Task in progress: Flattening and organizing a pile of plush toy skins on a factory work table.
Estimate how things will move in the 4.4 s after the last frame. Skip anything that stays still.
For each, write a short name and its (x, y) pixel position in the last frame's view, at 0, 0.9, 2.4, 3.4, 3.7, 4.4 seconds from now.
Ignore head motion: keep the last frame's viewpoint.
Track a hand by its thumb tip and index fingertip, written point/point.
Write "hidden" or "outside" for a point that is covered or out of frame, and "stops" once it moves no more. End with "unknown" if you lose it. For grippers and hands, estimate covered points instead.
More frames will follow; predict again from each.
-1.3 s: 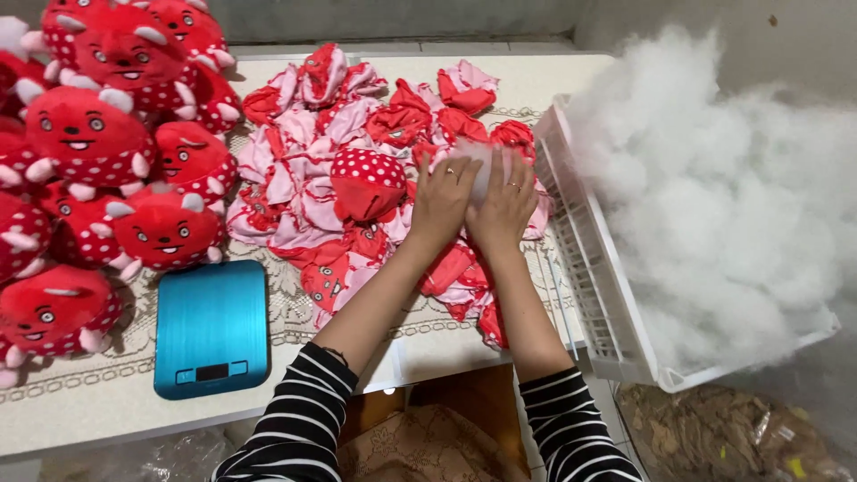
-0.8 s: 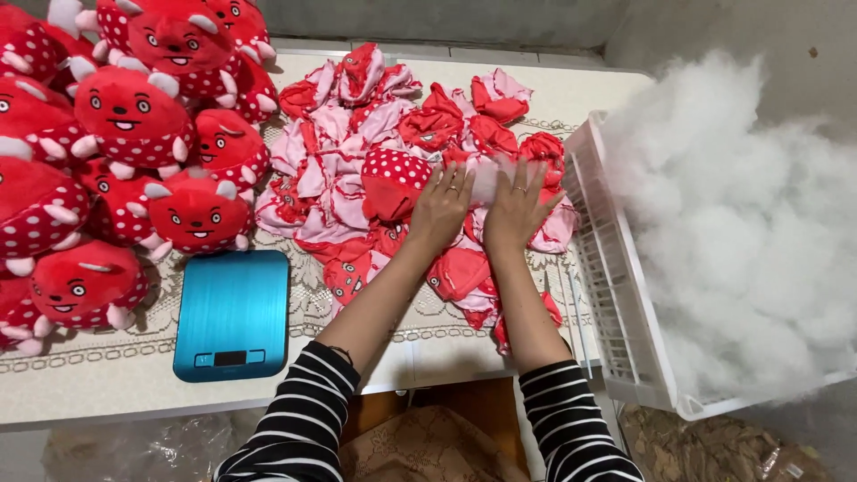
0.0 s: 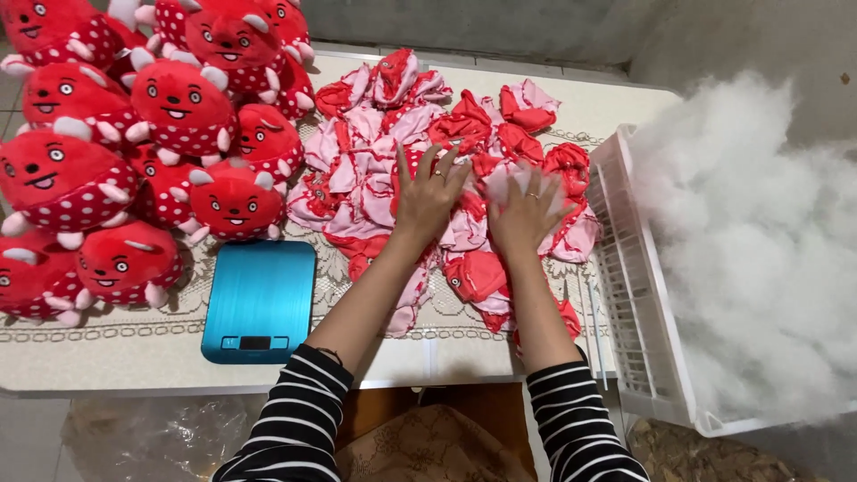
left hand: (462, 186)/(468, 163) (413, 199)/(403, 151) (412, 192)/(407, 163) (414, 189)/(417, 167) (409, 177)/(408, 143) (414, 183)/(416, 159)
right hand: (491, 205)/(508, 179) (433, 193)/(418, 177) (409, 168)/(415, 162) (417, 166)/(426, 157) (425, 185)/(422, 153) (415, 164)/(418, 152)

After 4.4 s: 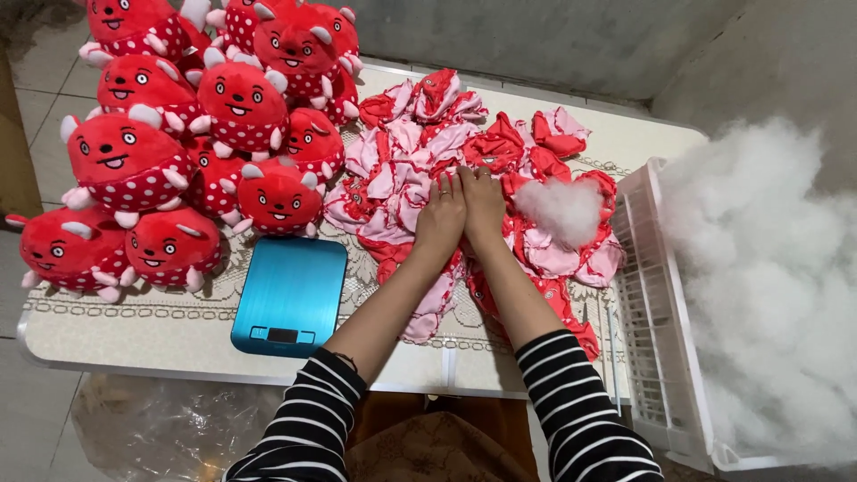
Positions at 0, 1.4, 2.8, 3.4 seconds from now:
red polka-dot plush toy skin: (458, 183) (457, 195) (457, 198) (482, 197)
left hand: (453, 198)/(456, 175) (449, 204)/(450, 183) (446, 206)/(447, 183) (484, 220)/(469, 173)
right hand: (455, 180)/(459, 169) (457, 192)/(462, 191) (462, 201)/(463, 183) (486, 220)/(495, 178)

